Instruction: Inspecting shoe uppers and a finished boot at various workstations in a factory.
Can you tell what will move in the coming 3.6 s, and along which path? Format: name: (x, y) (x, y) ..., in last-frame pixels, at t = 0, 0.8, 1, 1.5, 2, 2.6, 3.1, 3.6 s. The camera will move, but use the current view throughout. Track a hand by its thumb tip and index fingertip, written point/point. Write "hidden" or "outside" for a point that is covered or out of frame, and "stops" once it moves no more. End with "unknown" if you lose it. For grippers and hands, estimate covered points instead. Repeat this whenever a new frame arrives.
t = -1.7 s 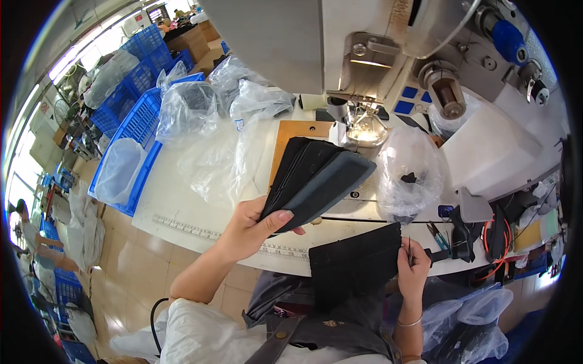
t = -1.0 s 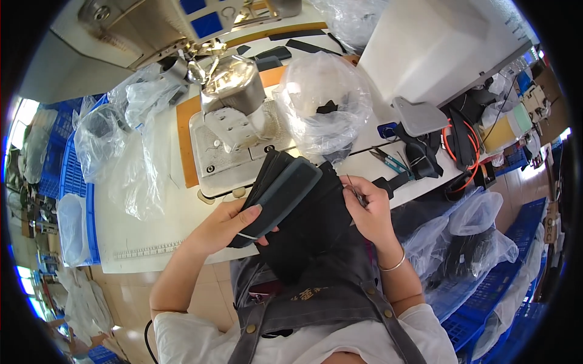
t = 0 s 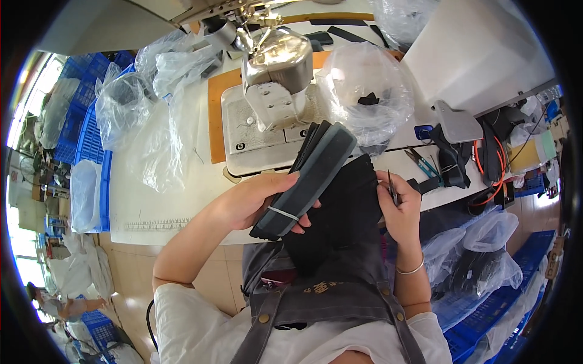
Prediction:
banded bundle of black strips: (305, 180) (317, 186) (317, 187) (322, 185) (310, 170) (324, 197) (324, 192) (276, 186)
single black strip: hidden hidden hidden hidden hidden hidden (358, 179) (374, 128)
black leather shoe upper: (339, 214) (330, 229) (330, 229) (333, 233) stops
metal thread snips: (393, 189) (398, 182) (399, 183) (357, 231) (364, 196) (367, 177) (410, 187) (456, 187)
left hand: (293, 168)/(314, 195) (327, 209)/(314, 170) (327, 215)/(316, 172) (324, 211)/(316, 170) (287, 192)/(293, 180) (309, 192)/(322, 198) (307, 183)/(329, 203) (250, 188)/(272, 205)
right hand: (379, 187)/(376, 173) (383, 186)/(382, 167) (382, 186)/(382, 171) (361, 204)/(353, 191) (357, 181)/(369, 153) (352, 179)/(371, 150) (385, 180)/(396, 164) (429, 176)/(426, 168)

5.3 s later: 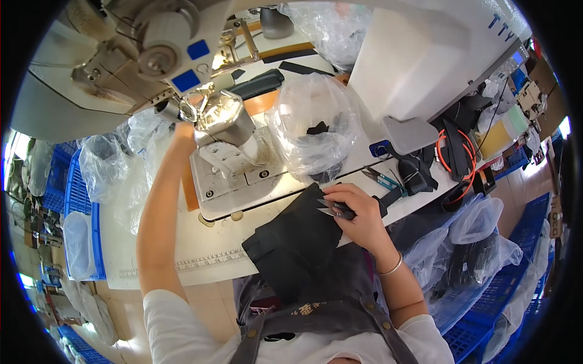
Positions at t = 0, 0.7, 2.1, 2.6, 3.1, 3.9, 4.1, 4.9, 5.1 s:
single black strip: (296, 207) (323, 183) (351, 126) stops
black leather shoe upper: (293, 244) (300, 241) (293, 269) (297, 263) (286, 275) outside outside (218, 348) (160, 352)
metal thread snips: (337, 209) (378, 198) (401, 233) (405, 234) (407, 251) (324, 205) (325, 181) (331, 179) (333, 181)
left hand: (210, 118)/(205, 109) (272, 252)/(255, 242) (226, 242)/(257, 242) (249, 257)/(255, 235) (241, 267)/(236, 250) (221, 331)/(215, 313) (218, 346)/(211, 328) (201, 322)/(199, 309) (162, 325)/(154, 311)
right hand: (341, 211)/(334, 197) (368, 187)/(368, 170) (375, 231)/(378, 214) (379, 231)/(381, 214) (375, 250)/(380, 231) (323, 210)/(328, 195) (321, 189)/(324, 171) (331, 187)/(331, 169) (331, 188)/(332, 170)

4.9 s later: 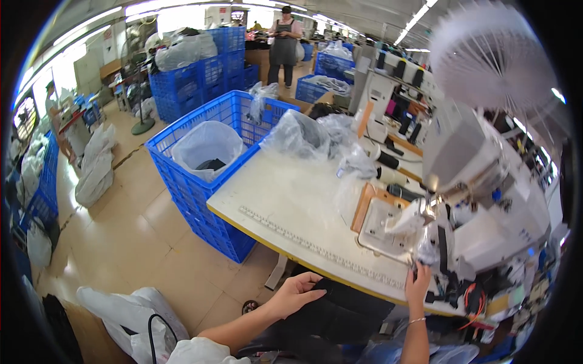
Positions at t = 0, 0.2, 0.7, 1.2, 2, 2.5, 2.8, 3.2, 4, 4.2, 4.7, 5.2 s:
black leather shoe upper: (344, 309) (328, 289) (174, 236) (82, 188) (82, 148) (82, 134) (84, 132) (91, 119) (97, 107) (98, 101) (108, 89) (107, 88)
left hand: (321, 291)/(326, 282) (317, 273)/(321, 261) (157, 257)/(156, 240) (79, 227)/(72, 229) (80, 170)/(70, 161) (78, 147)/(78, 139) (82, 140)/(82, 134) (88, 123)/(90, 119) (99, 104)/(98, 103) (101, 96)/(100, 97) (109, 85)/(109, 86) (108, 84)/(108, 86)
right hand: (411, 273)/(417, 263) (409, 274)/(416, 265) (401, 272)/(407, 259) (135, 186)/(125, 196) (86, 158)/(81, 159) (93, 132)/(91, 142) (91, 129)/(91, 137) (98, 118)/(97, 121) (101, 107)/(102, 105) (102, 101)/(102, 100) (109, 90)/(110, 89) (109, 88)/(109, 88)

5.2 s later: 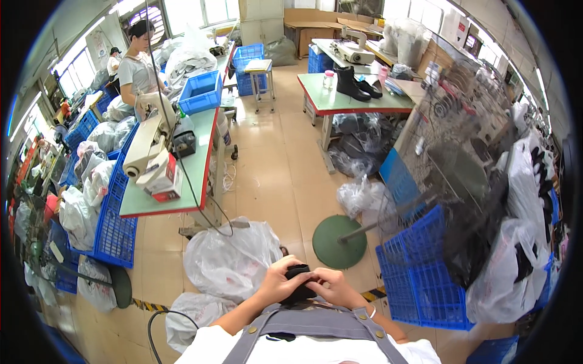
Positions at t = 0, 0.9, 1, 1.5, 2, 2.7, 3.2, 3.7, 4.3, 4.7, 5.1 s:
black leather shoe upper: (298, 280) (277, 118) (280, 107) (268, 78) (268, 67) (264, 64) (266, 63) (267, 63) (264, 66) (268, 66) (274, 65)
black lace-up boot: (350, 86) (350, 86) (350, 86) (353, 95) (348, 63) (309, 49) (297, 44) (291, 42) (285, 39) (331, 56) (352, 103)
left hand: (309, 275)/(304, 270) (275, 109)/(273, 110) (276, 100)/(274, 101) (267, 72)/(265, 73) (266, 60)/(266, 61) (260, 59)/(259, 60) (263, 59)/(262, 60) (265, 59)/(263, 60) (260, 62)/(259, 62) (266, 60)/(266, 60) (274, 61)/(273, 62)
right hand: (309, 287)/(309, 280) (300, 124)/(300, 125) (322, 101)/(324, 98) (363, 86)/(365, 86) (362, 55)/(362, 54) (324, 42)/(324, 40) (313, 35)/(314, 35) (307, 36)/(306, 36) (291, 43)/(289, 42) (340, 48)/(336, 44) (361, 93)/(362, 91)

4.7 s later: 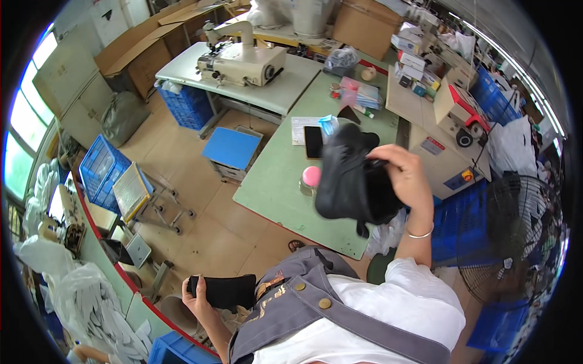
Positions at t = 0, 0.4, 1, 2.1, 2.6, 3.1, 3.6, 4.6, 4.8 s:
black leather shoe upper: (226, 291) (236, 284) (228, 307) (187, 223) (159, 206) hidden hidden hidden hidden
black lace-up boot: (351, 179) (359, 189) hidden hidden (273, 143) hidden hidden hidden hidden
black low-cut shoe: (361, 143) (361, 143) hidden (355, 120) (171, 148) (124, 227) (125, 237) (127, 231) (124, 237)
left hand: (200, 279)/(198, 278) (218, 271)/(215, 270) (222, 295)/(218, 293) (186, 210)/(183, 210) (147, 198)/(148, 186) (113, 246)/(117, 231) (118, 255)/(113, 245) (111, 254)/(110, 245) (107, 260)/(110, 249)
right hand: (390, 166)/(374, 156) (373, 172)/(370, 164) (285, 156)/(280, 150) (338, 131)/(345, 123) (198, 185)/(193, 161) (158, 219)/(147, 218) (154, 220)/(146, 224) (154, 206)/(145, 210) (149, 210)/(138, 214)

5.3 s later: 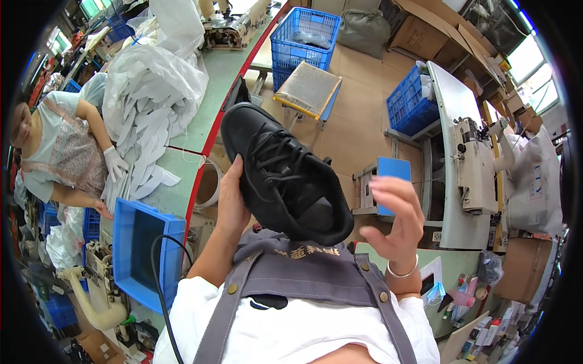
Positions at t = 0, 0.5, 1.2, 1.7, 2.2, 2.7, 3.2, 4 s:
black low-cut shoe: (284, 177) (300, 190) (314, 211) (313, 187) (323, 195) (320, 200) (323, 194) (326, 184)
left hand: (236, 158)/(259, 149) (256, 157)/(282, 156) (290, 168)/(303, 162) (248, 142)/(274, 151) (301, 171)/(309, 175) (300, 169)/(314, 182) (291, 159)/(308, 174) (274, 219)/(290, 166)
right hand: (355, 232)/(375, 192) (325, 194)/(308, 166) (317, 142)/(309, 145) (331, 146)/(330, 129) (361, 141)/(359, 128) (361, 154)/(362, 141) (365, 147)/(363, 136) (380, 173)/(377, 144)

